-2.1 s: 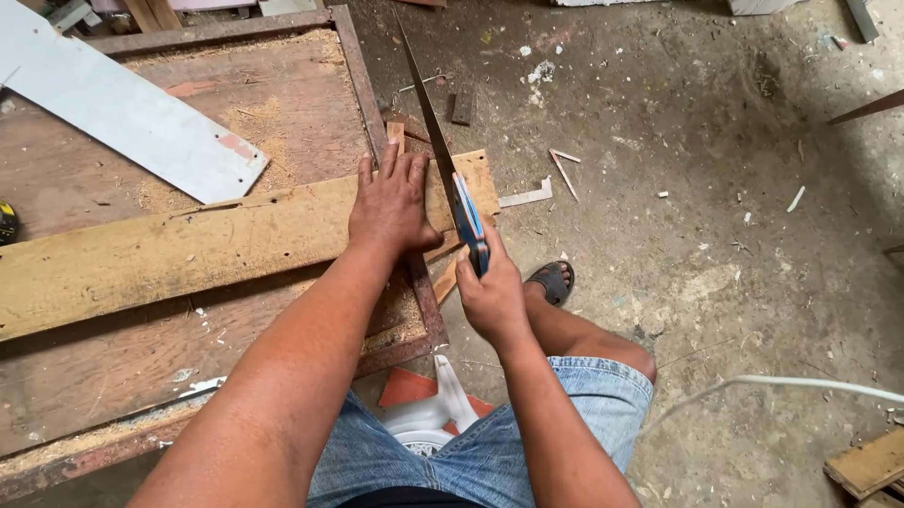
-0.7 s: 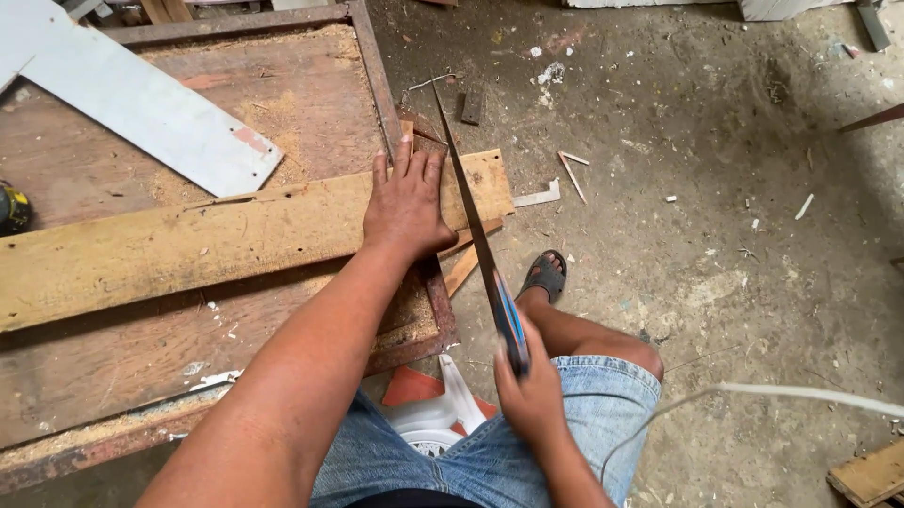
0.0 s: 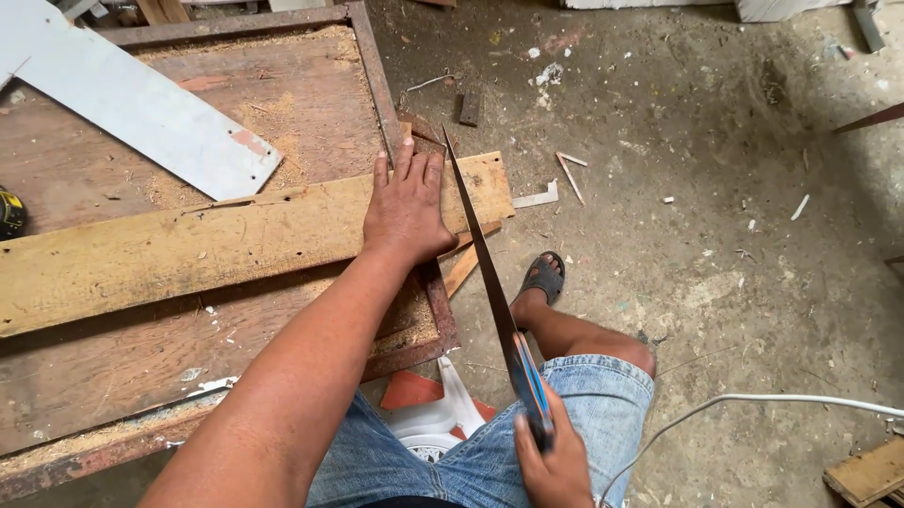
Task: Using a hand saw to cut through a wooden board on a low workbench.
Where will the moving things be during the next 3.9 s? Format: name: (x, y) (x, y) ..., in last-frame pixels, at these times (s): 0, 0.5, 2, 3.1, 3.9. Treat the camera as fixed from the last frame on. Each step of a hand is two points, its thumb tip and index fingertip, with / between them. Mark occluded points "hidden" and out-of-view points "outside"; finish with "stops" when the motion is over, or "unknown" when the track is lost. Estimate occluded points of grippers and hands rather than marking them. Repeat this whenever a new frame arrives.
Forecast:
hand saw with blue and black handle: (500, 310) (480, 245) (478, 250) (480, 252) (476, 233)
right hand: (521, 417)/(532, 377) (500, 356)/(511, 315) (495, 356)/(499, 324) (494, 361)/(500, 324) (490, 340)/(491, 314)

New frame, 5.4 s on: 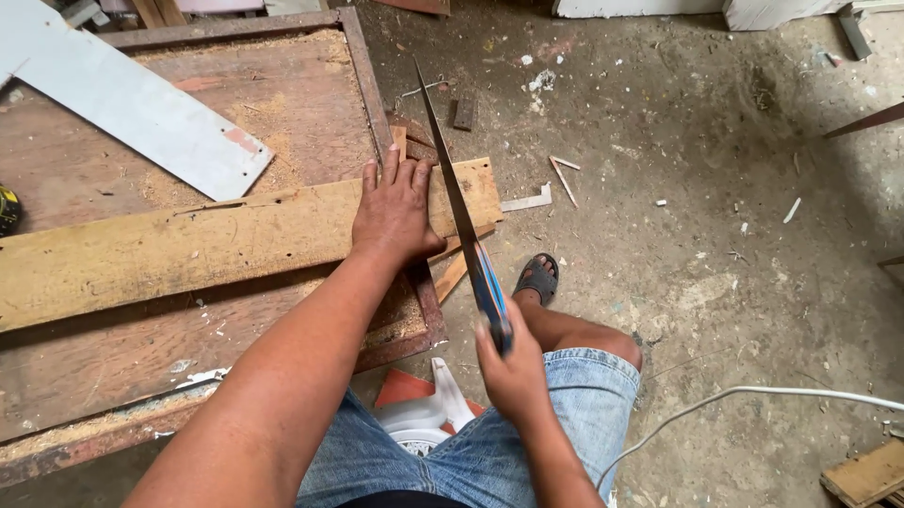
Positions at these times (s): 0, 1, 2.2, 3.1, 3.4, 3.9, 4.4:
hand saw with blue and black handle: (462, 220) (491, 319) (458, 204) (474, 270) (475, 272) (477, 290) (456, 199)
right hand: (479, 324)/(488, 291) (509, 429)/(516, 388) (474, 301)/(479, 266) (492, 378)/(504, 336) (490, 378)/(502, 338) (496, 399)/(508, 356) (468, 298)/(477, 262)

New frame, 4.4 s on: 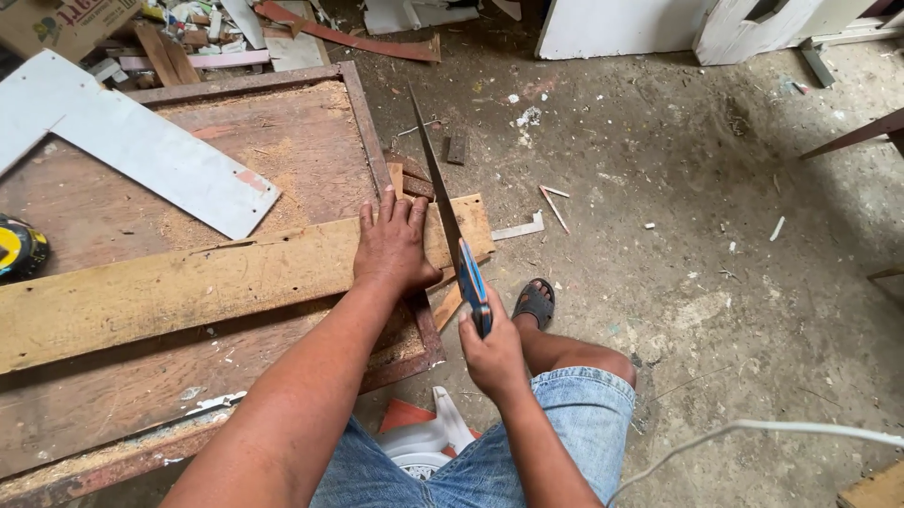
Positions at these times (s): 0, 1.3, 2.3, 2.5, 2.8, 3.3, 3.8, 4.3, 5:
hand saw with blue and black handle: (449, 226) (456, 256) (442, 208) (442, 206) (451, 239) (449, 223) (480, 314) (452, 233) (443, 210)
right hand: (463, 316)/(470, 283) (474, 348)/(475, 323) (464, 302)/(483, 258) (465, 287)/(481, 247) (471, 336)/(487, 302) (465, 320)/(484, 294) (505, 425)/(525, 389) (463, 332)/(479, 299) (461, 292)/(475, 260)

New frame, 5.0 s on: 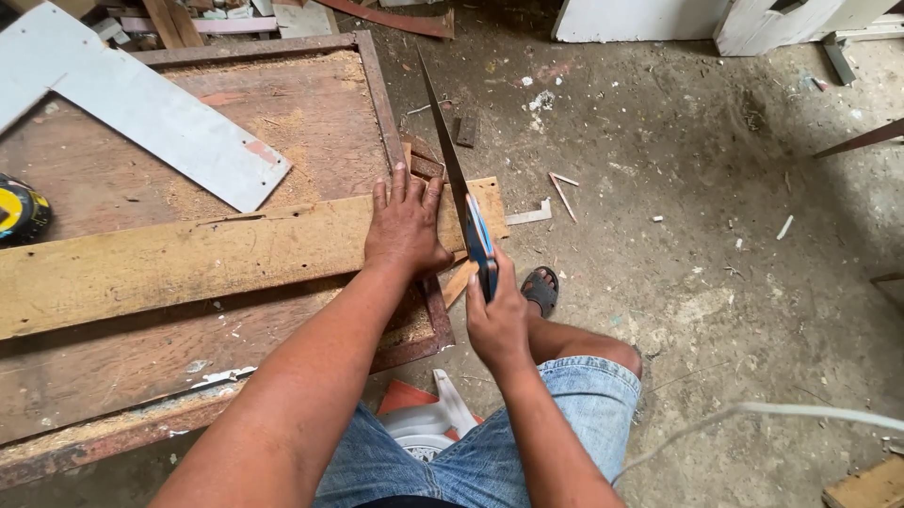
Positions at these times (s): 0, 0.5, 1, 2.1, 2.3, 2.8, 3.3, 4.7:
hand saw with blue and black handle: (458, 192) (468, 236) (483, 289) (457, 189) (467, 223) (460, 196) (486, 297) (488, 304)
right hand: (473, 277)/(488, 245) (486, 339)/(500, 313) (503, 401)/(523, 366) (474, 276)/(489, 248) (485, 324)/(492, 304) (476, 287)/(489, 261) (507, 405)/(526, 374) (510, 415)/(524, 384)

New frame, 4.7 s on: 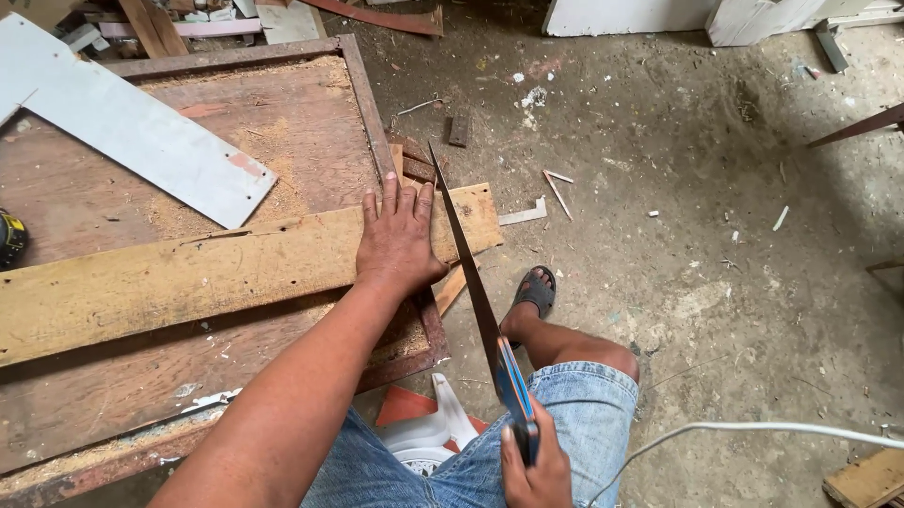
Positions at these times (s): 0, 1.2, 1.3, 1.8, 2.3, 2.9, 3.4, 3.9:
hand saw with blue and black handle: (483, 313) (475, 282) (479, 296) (453, 201) (492, 340) (475, 293) (452, 206) (476, 290)
right hand: (508, 427)/(522, 395) (496, 389)/(516, 347) (502, 403)/(516, 364) (472, 287)/(482, 258) (517, 448)/(530, 415) (498, 405)/(512, 367) (470, 290)/(480, 257) (496, 397)/(512, 361)

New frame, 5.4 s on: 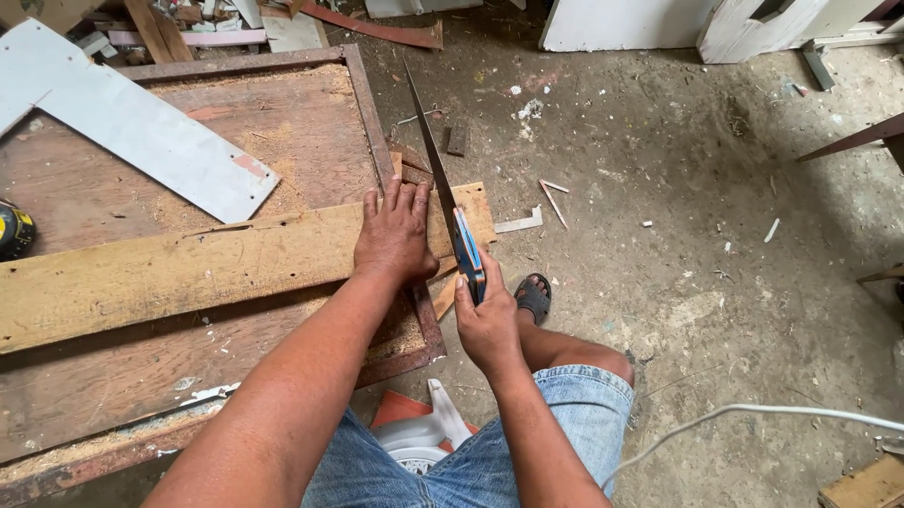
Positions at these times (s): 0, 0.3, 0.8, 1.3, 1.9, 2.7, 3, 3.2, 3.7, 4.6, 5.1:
hand saw with blue and black handle: (445, 195) (470, 284) (446, 196) (471, 288) (478, 311) (485, 328) (450, 209) (448, 206) (459, 248) (447, 200) (480, 320)
left hand: (425, 262)/(422, 187) (446, 261)/(428, 185) (431, 254)/(427, 183) (439, 256)/(428, 184) (443, 258)/(427, 185) (444, 257)/(429, 185) (426, 262)/(424, 190) (424, 262)/(424, 189) (435, 259)/(426, 185) (424, 265)/(424, 191) (442, 259)/(430, 183)
right hand: (464, 276)/(475, 242) (490, 388)/(506, 351) (463, 280)/(478, 245) (492, 391)/(505, 353) (501, 420)/(517, 385) (510, 435)/(522, 403) (462, 297)/(478, 267) (465, 294)/(477, 259) (480, 344)/(490, 315) (463, 276)/(475, 242) (505, 428)/(519, 393)

